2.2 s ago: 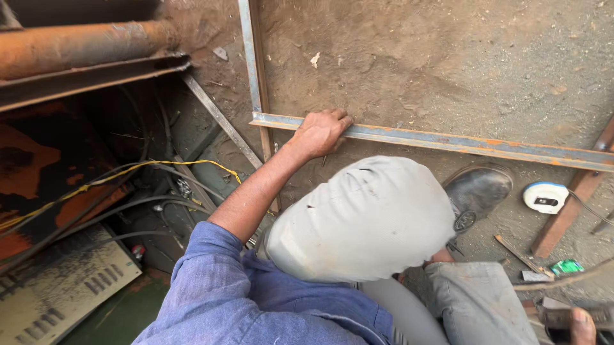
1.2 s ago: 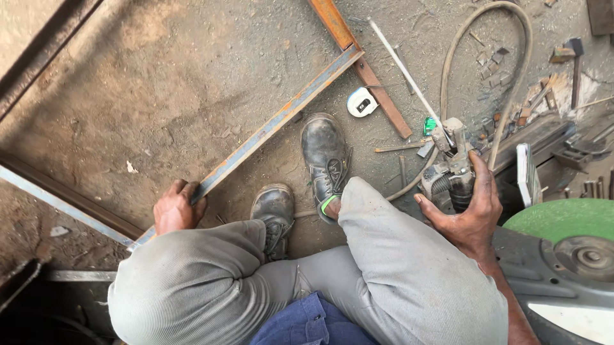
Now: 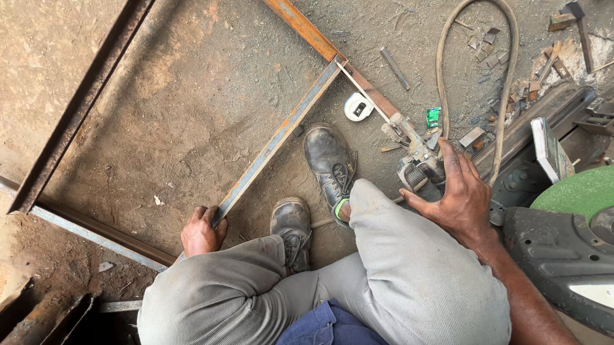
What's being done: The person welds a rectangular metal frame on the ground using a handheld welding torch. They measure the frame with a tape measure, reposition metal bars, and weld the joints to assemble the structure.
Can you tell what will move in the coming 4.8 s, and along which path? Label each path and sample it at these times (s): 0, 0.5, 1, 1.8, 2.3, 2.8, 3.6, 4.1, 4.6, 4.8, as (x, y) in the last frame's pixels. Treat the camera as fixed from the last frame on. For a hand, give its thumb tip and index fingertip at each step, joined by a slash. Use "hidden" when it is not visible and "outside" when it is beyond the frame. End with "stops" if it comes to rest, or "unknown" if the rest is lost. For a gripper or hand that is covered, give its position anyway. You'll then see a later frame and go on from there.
welding electrode holder with rod: (420, 155) (419, 145) (416, 140) (432, 161) (432, 161) (431, 159) (434, 154) (437, 154) (439, 153) (463, 140)
right hand: (404, 194)/(444, 138) (398, 183)/(442, 127) (398, 179)/(436, 124) (410, 195)/(452, 142) (408, 198)/(453, 143) (410, 195)/(453, 141) (412, 191)/(457, 139) (415, 192)/(460, 141) (418, 194)/(462, 139) (432, 177)/(486, 128)

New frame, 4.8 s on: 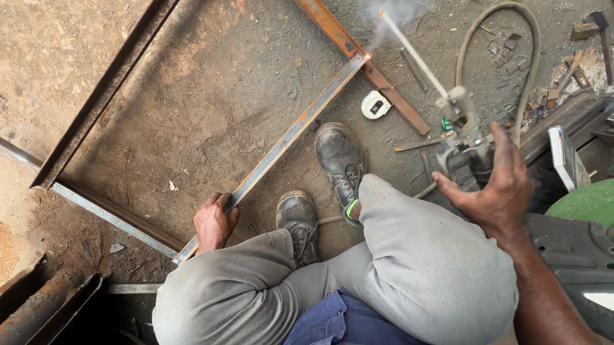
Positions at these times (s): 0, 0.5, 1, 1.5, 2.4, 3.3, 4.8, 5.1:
welding electrode holder with rod: (472, 139) (352, 54) (333, 110) (264, 103) stops
white and blue tape measure: (375, 105) (375, 105) (375, 105) (375, 115) (374, 143) (457, 157) (394, 115) (407, 118)
left hand: (235, 210)/(228, 195) (235, 219)/(228, 207) (271, 188)/(272, 185) (254, 214)/(254, 212) (325, 141)/(348, 112) (270, 55)/(231, 15) (274, 54)/(263, 32) (272, 53)/(261, 31)
right hand: (439, 177)/(496, 129) (351, 81)/(356, 1) (347, 103)/(344, 94) (354, 118)/(352, 113) (385, 133)/(366, 134) (453, 156)/(452, 142) (392, 120)/(392, 101) (404, 123)/(407, 107)

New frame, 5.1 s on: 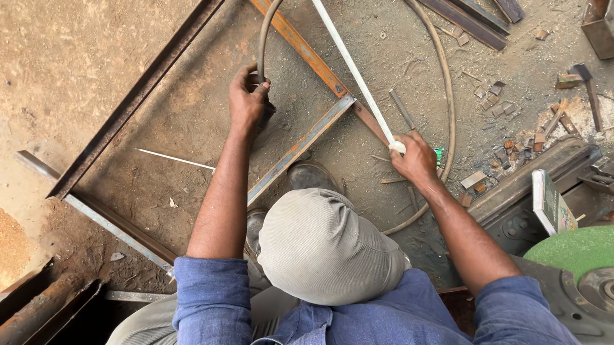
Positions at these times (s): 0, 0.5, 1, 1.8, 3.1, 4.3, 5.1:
white and blue tape measure: (398, 148) (419, 152) (455, 52) (472, 21) (189, 153) (251, 190) outside
left hand: (267, 86)/(258, 67) (238, 93)/(229, 58) (182, 206)/(179, 193) (159, 210)/(169, 194) (38, 258)/(46, 239) (35, 260)/(41, 239) (175, 156)/(164, 154)
right hand: (394, 153)/(397, 138) (413, 157)/(420, 134) (449, 21)/(454, 17) (456, 1)/outside (175, 133)/(168, 137) (222, 181)/(226, 176) outside

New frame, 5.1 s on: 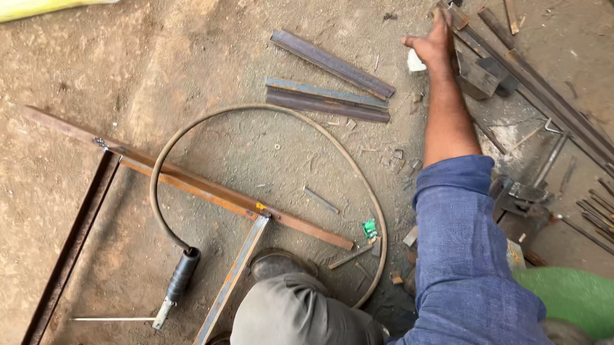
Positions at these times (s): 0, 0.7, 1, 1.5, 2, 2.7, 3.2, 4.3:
white and blue tape measure: (416, 60) (411, 69) (413, 50) (436, 17) (439, 64) (254, 200) (145, 253) (171, 211)
short grey angle iron bar: hidden outside outside outside (434, 1) (224, 70) outside outside
left hand: (106, 307)/(96, 306) (326, 162)/(313, 108) (320, 160)/(314, 107) (320, 158)/(318, 107) (322, 160)/(320, 109) (228, 137)/(209, 106) outside outside
right hand: (405, 42)/(443, 9) (398, 50)/(444, 13) (408, 22)/(439, 7) (442, 1)/outside (435, 43)/(435, 39) (239, 192)/(237, 188) (108, 257)/(124, 256) (166, 216)/(155, 206)

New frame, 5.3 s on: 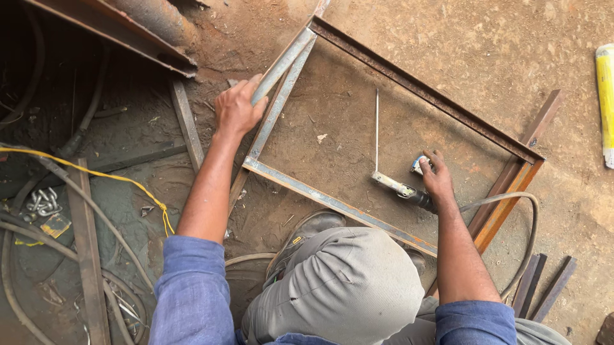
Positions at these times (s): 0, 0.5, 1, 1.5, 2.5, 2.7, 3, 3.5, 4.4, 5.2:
white and blue tape measure: (421, 166) (422, 166) (423, 166) (425, 167) (426, 166) (426, 167) (428, 166) (431, 166) stops
short grey angle iron bar: (266, 84) (262, 71) (276, 73) (275, 79) (282, 83) (283, 91) (284, 96) (286, 99) (291, 102) (291, 109)
left hand: (260, 97)/(254, 75) (262, 87)/(253, 64) (275, 94)/(267, 71) (280, 94)/(272, 77) (283, 93)/(272, 72) (285, 101)/(275, 81) (286, 108)/(274, 87) (289, 113)/(277, 92) (295, 120)/(285, 100) (307, 83)/(298, 77)
right hand: (422, 160)/(424, 151) (422, 160)/(425, 151) (423, 161)/(426, 151) (423, 162)/(427, 152) (423, 162)/(429, 152) (423, 162)/(429, 151) (423, 161)/(430, 150) (426, 160)/(432, 149) (400, 155)/(418, 139) (317, 210)/(314, 190)

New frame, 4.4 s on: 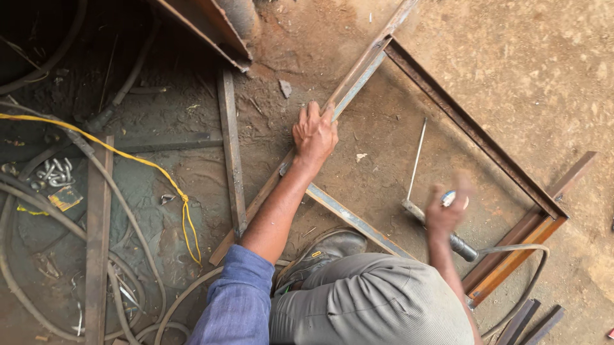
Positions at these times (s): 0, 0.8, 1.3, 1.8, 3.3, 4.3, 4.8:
welding electrode holder with rod: (441, 233) (441, 233) (441, 233) (441, 233) (434, 231) (574, 238) (491, 174)
short grey angle iron bar: (336, 107) (331, 113) (348, 81) (335, 83) (333, 103) (336, 95) (335, 96)
left hand: (334, 125)/(331, 104) (354, 92)/(347, 83) (352, 85)/(341, 80) (340, 82)/(333, 75) (359, 84)/(349, 76) stops
right hand: (430, 184)/(451, 172) (335, 218)/(337, 199) (463, 193)/(480, 191) (521, 225)/(539, 234) (429, 246)/(440, 224) (528, 262)/(545, 213) (422, 201)/(482, 162)

